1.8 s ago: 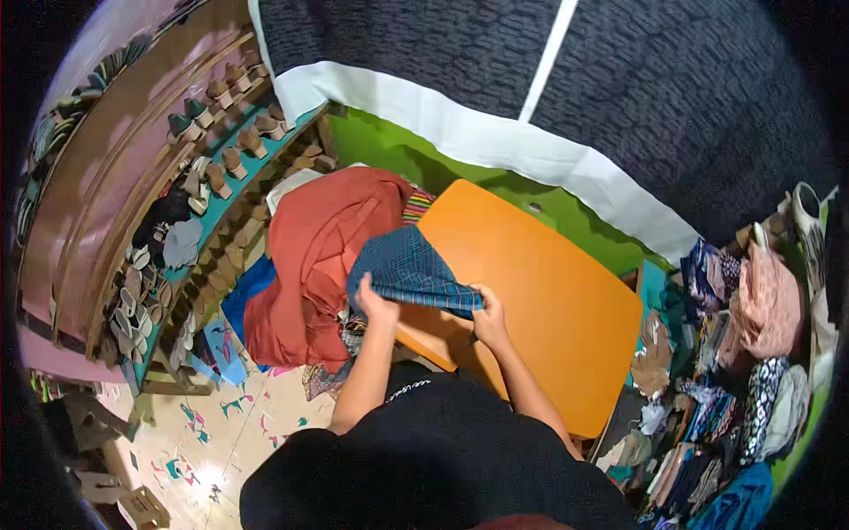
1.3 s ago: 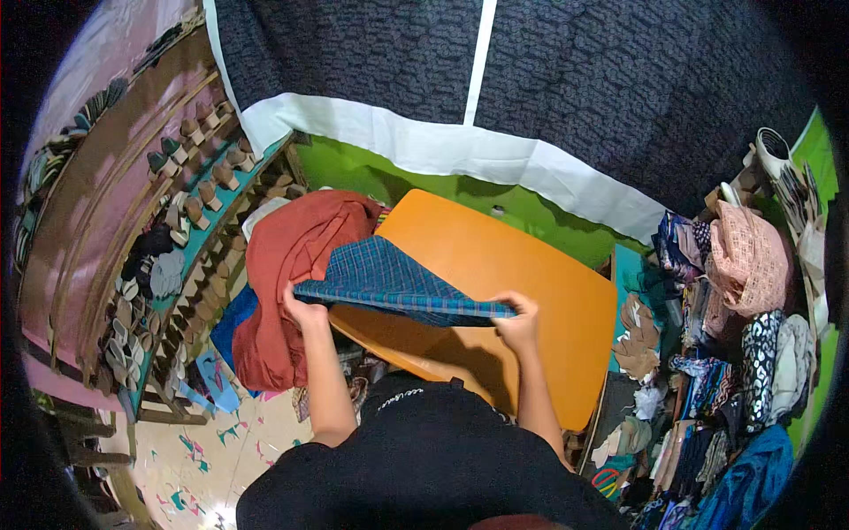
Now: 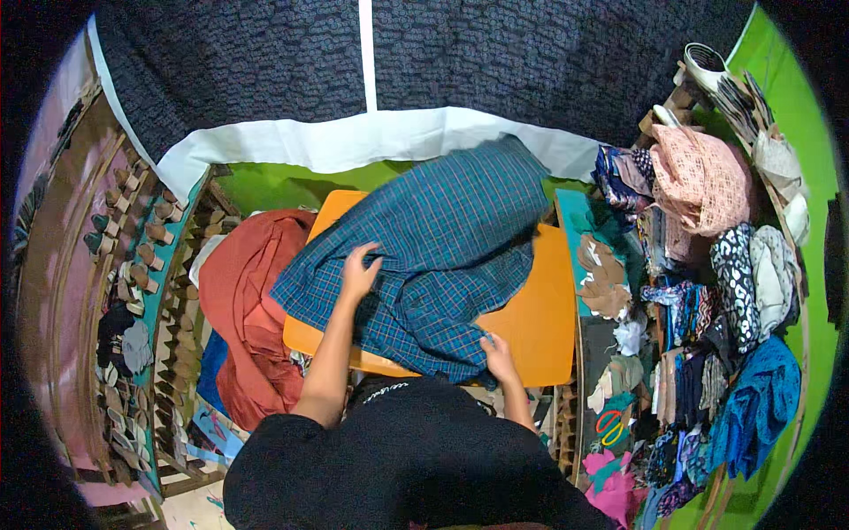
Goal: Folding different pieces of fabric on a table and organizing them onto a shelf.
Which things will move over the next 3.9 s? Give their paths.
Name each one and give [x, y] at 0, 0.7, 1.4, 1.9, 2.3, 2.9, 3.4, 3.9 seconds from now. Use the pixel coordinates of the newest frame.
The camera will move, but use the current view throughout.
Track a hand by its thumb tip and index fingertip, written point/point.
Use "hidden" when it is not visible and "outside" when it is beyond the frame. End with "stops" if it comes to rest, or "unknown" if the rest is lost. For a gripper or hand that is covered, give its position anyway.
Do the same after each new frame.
blue plaid fabric: [427, 252] [422, 290] [425, 329] [414, 359] [427, 329] [431, 308] [446, 293] [444, 291]
left hand: [380, 262]/[376, 246] [304, 317]/[283, 320] [323, 399]/[313, 393] [297, 381]/[305, 378] [294, 327]/[287, 301] [307, 276]/[299, 269] [399, 241]/[381, 223] [431, 240]/[433, 236]
right hand: [480, 338]/[477, 337] [546, 303]/[541, 300] [501, 421]/[499, 428] [509, 416]/[517, 407] [563, 358]/[570, 343] [566, 328]/[574, 331] [532, 282]/[523, 254] [472, 254]/[477, 248]

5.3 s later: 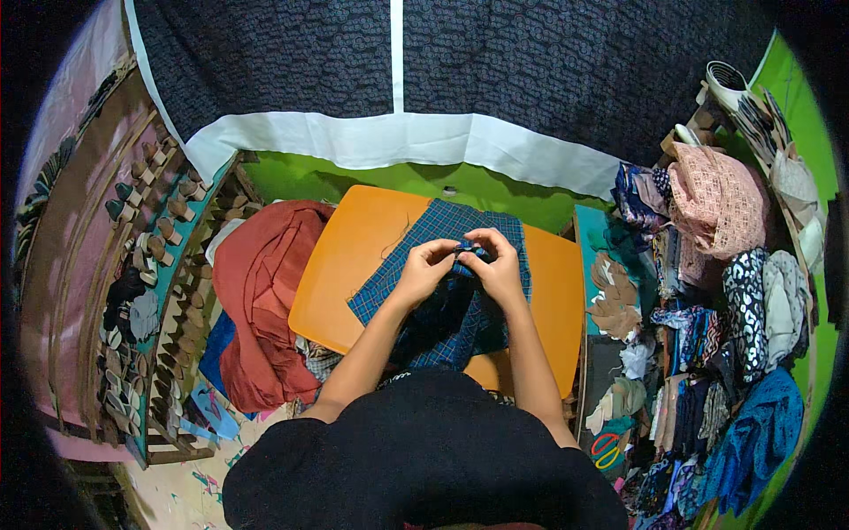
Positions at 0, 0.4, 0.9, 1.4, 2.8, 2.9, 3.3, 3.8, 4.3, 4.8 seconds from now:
blue plaid fabric: [448, 294] [452, 304] [455, 282] [479, 271] [537, 103] [550, 67] [540, 72] [510, 109] [514, 108] [507, 213]
left hand: [455, 257]/[459, 247] [481, 284]/[463, 244] [440, 289]/[419, 259] [422, 244]/[407, 222] outside outside outside [459, 17]/[455, 13] [468, 24]/[466, 22] [402, 208]/[416, 198]
right hand: [463, 253]/[471, 237] [465, 249]/[472, 242] [499, 216]/[507, 222] [567, 192]/[568, 201] [642, 78]/[644, 84] [670, 64]/[673, 70] [636, 71]/[629, 78] [621, 88]/[613, 97] [633, 92]/[627, 96] [612, 249]/[613, 251]

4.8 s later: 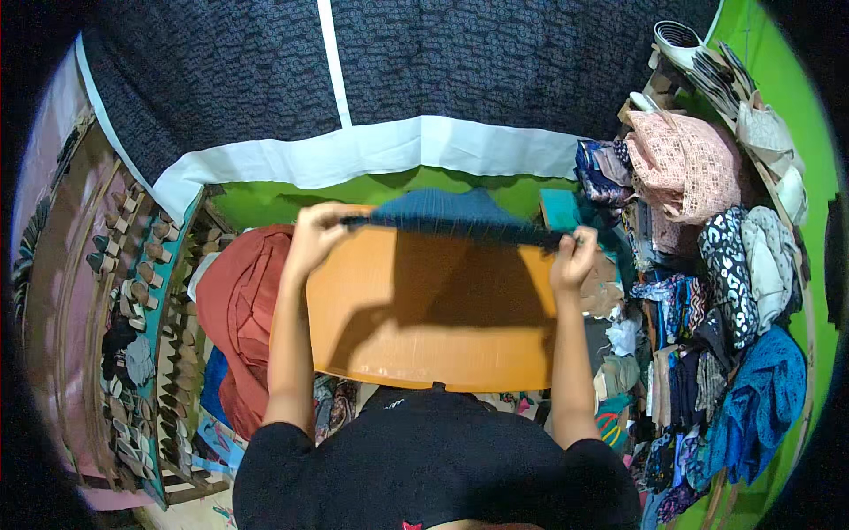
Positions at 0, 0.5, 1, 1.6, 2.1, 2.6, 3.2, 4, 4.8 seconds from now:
blue plaid fabric: [448, 217] [424, 308] [401, 361] [370, 431] [377, 422] [408, 319] [425, 287] [421, 288] [410, 308]
left hand: [346, 229]/[357, 216] [338, 356]/[345, 352] [308, 419]/[318, 414] [277, 463]/[284, 461] [280, 443]/[284, 433] [345, 266]/[344, 263] [376, 226]/[370, 222] [363, 303]/[355, 285] [348, 352]/[336, 343]
right hand: [566, 236]/[570, 237] [505, 363]/[515, 360] [480, 443]/[488, 441] [464, 513]/[474, 492] [507, 480]/[503, 474] [501, 293]/[503, 297] [485, 234]/[490, 235] [468, 303]/[486, 291] [465, 362]/[477, 361]

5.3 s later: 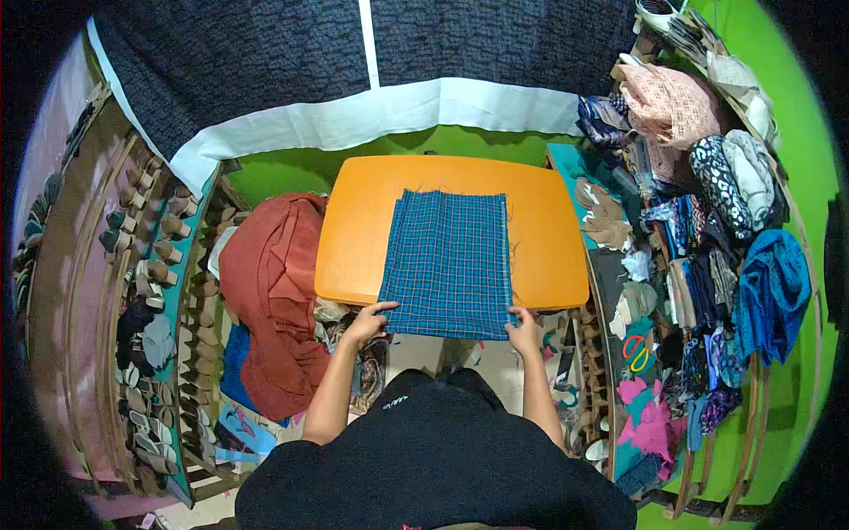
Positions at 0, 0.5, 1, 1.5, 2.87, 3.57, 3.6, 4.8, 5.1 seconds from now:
blue plaid fabric: [448, 265] [448, 271] [452, 250] [447, 248] [451, 255] [487, 247] [488, 248] [494, 261] [492, 268]
left hand: [385, 321]/[398, 305] [381, 324]/[388, 292] [380, 264]/[385, 259] [403, 262]/[385, 249] [405, 273]/[404, 275] [504, 274]/[501, 262] [501, 272]/[497, 257] [483, 258]/[476, 257] [478, 271]/[490, 272]
right hand: [508, 326]/[513, 310] [534, 328]/[518, 306] [532, 289]/[524, 282] [483, 269]/[498, 251] [441, 300]/[443, 269] [511, 240]/[496, 250] [510, 245]/[498, 252] [505, 272]/[523, 270] [510, 275]/[505, 284]

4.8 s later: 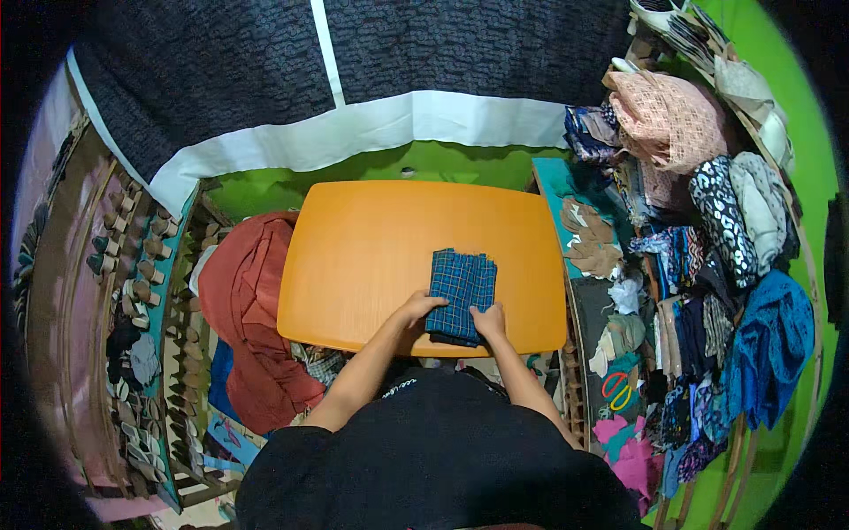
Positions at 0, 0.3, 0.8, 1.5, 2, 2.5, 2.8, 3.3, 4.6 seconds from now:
blue plaid fabric: [460, 297] [454, 309] [474, 368] [617, 513] [691, 479] [686, 437] [684, 463] [675, 462] hidden
left hand: [445, 297]/[440, 293] [434, 317]/[451, 314] [458, 354]/[465, 351] [657, 462]/[671, 452] [673, 460]/[687, 454] [669, 470]/[683, 460] [702, 455]/[709, 449] [696, 447]/[707, 434] [295, 381]/[295, 376]
right hand: [473, 308]/[494, 304] [474, 317]/[472, 322] [496, 384]/[497, 373] outside/[622, 520] [697, 494]/[702, 480] [696, 450]/[703, 446] [696, 450]/[704, 445] [696, 441]/[707, 437] [340, 371]/[336, 367]

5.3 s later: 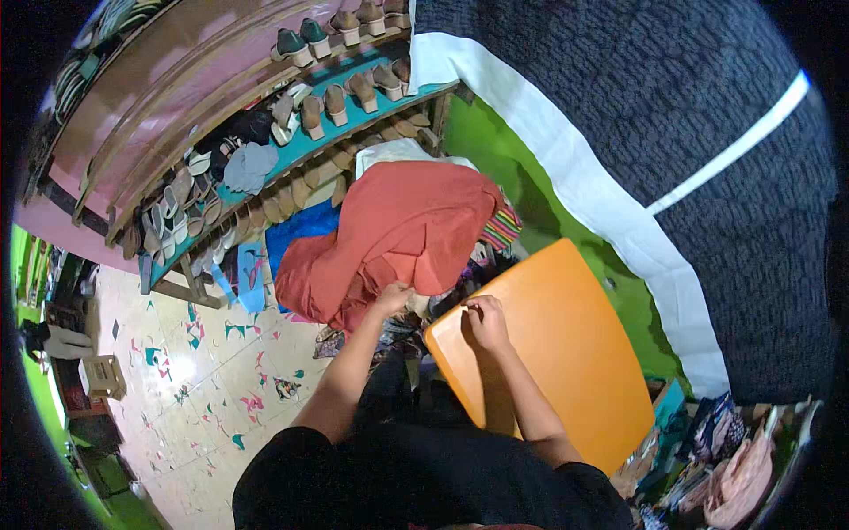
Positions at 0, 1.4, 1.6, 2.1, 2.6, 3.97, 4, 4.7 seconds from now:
rust-red fabric: [391, 236] [371, 241] [366, 254] [394, 233] [385, 240] [638, 189] [660, 207] [567, 338]
left hand: [413, 291]/[411, 291] [391, 258]/[388, 259] [406, 284]/[397, 282] [293, 203]/[292, 196] [297, 239]/[296, 235] outside/[670, 8] [690, 32]/[700, 47] [475, 312]/[487, 310]
right hand: [472, 311]/[470, 305] [440, 270]/[446, 253] [456, 248]/[455, 237] [481, 118]/[478, 109] [481, 175]/[490, 164] unknown

